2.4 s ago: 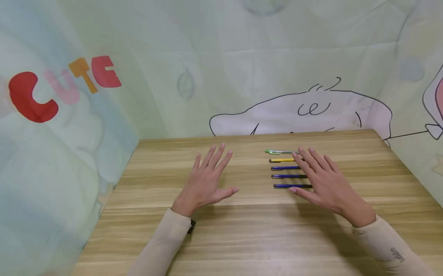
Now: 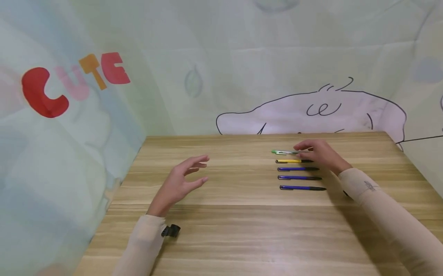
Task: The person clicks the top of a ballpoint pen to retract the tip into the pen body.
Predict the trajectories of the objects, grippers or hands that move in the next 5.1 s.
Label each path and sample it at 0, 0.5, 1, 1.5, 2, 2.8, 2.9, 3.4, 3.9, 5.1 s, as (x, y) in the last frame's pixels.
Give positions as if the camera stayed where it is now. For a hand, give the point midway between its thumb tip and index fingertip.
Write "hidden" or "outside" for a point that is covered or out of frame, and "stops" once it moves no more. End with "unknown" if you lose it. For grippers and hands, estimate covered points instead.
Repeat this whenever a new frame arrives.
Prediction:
green and clear pen: (291, 153) (290, 153) (292, 153) (295, 149) (298, 149) (298, 156) (296, 158) (285, 165) (280, 165) (278, 167)
left hand: (201, 167) (192, 169) (194, 168) (207, 162) (220, 158) (241, 151) (245, 150) (257, 150) (268, 153) (273, 157)
right hand: (286, 152) (283, 154) (285, 153) (289, 151) (292, 153) (288, 160) (285, 162) (275, 167) (270, 167) (268, 167)

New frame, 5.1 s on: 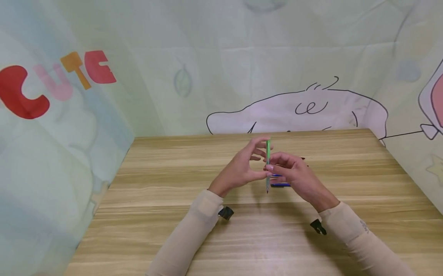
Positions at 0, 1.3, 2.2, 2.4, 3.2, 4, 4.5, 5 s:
green and clear pen: (268, 165) (278, 158) (283, 150) (282, 152) stops
yellow and black pen: (280, 161) (280, 161) (280, 161) (280, 161) (280, 161) (287, 159) (295, 156) (302, 155)
left hand: (263, 156) (243, 157) (216, 164) (209, 165) (185, 167) (185, 164) (200, 160) (217, 155)
right hand: (259, 165) (268, 159) (276, 152) (274, 152) (276, 158) (279, 160) (282, 157) (284, 158)

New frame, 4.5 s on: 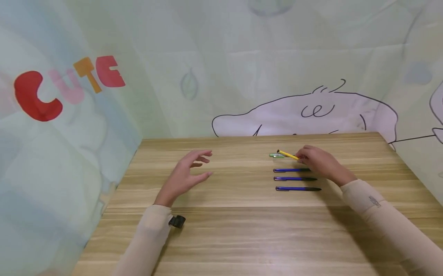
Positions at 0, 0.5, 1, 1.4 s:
yellow and black pen: (296, 158) (299, 157) (292, 160) (287, 162)
left hand: (205, 162) (221, 157) (240, 153) (254, 152)
right hand: (287, 160) (290, 161) (283, 165) (278, 167)

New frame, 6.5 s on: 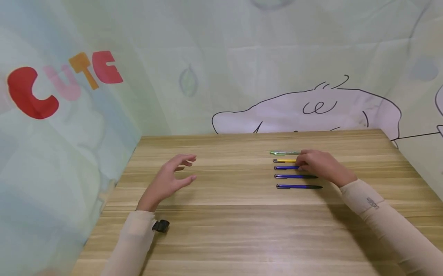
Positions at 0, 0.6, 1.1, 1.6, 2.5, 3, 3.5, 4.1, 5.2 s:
blue pen with black grip: (294, 168) (295, 164) (292, 164) (287, 164) (280, 158) (277, 159) (275, 159) (277, 159) (289, 163)
left hand: (190, 166) (203, 164) (221, 159) (245, 155) (269, 149) (269, 149) (268, 149) (264, 149) (245, 160)
right hand: (289, 168) (289, 166) (284, 167) (276, 168) (267, 161) (265, 160) (265, 160) (267, 163) (281, 166)

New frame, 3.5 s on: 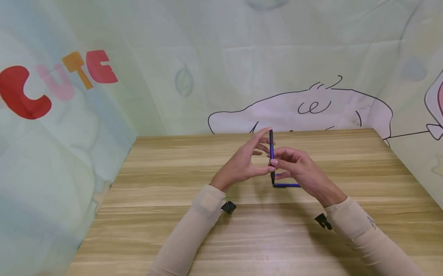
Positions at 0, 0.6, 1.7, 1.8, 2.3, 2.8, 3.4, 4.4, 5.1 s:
blue pen with black grip: (272, 156) (273, 157) (285, 161) (286, 162) (290, 164) (292, 167) (284, 168) stops
left hand: (264, 149) (260, 149) (242, 159) (239, 159) (226, 160) (210, 162) (192, 166) (205, 160) (231, 154)
right hand: (261, 159) (263, 162) (277, 166) (279, 165) (283, 166) (284, 168) (284, 169) (283, 170) (274, 172)

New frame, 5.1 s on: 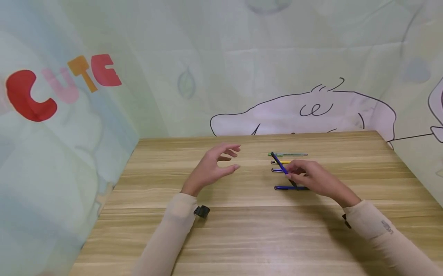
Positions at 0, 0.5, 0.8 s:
blue pen with black grip: (285, 171) (279, 171) (276, 168)
left hand: (232, 156) (251, 154) (258, 154)
right hand: (276, 174) (270, 175) (266, 172)

